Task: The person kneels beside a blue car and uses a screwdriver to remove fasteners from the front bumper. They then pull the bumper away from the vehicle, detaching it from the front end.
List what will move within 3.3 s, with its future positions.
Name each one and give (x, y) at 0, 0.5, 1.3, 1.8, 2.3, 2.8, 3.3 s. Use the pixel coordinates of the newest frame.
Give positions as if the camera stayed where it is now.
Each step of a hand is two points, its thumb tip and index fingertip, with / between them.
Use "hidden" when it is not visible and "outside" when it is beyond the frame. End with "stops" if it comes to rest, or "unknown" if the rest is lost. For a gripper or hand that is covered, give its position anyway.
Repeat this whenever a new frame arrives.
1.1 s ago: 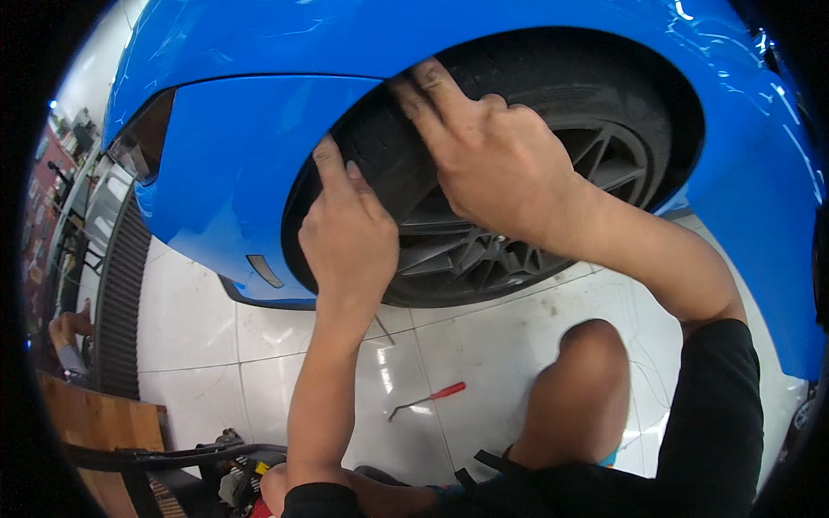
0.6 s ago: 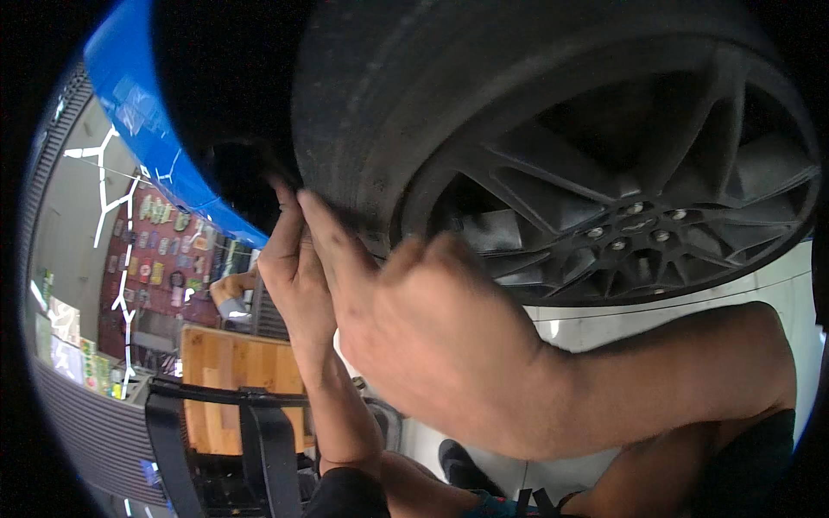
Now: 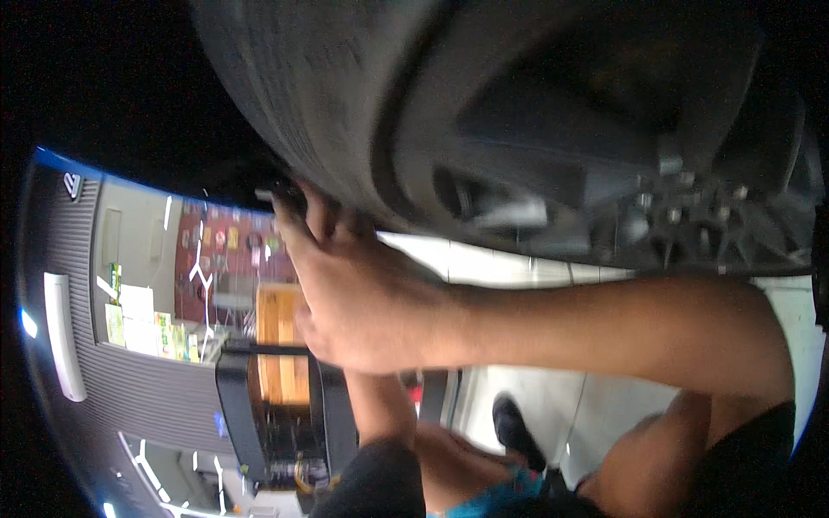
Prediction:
left hand: (351, 220)/(330, 178) (345, 203)/(324, 166) (389, 217)/(374, 167) (412, 208)/(409, 191) (413, 204)/(400, 158) (417, 201)/(388, 150) (471, 286)/(473, 270)
right hand: (286, 283)/(301, 226) (260, 251)/(284, 232) (308, 254)/(283, 192) (265, 193)/(259, 156) (256, 172)/(253, 131) (257, 166)/(262, 121) (331, 262)/(328, 171)

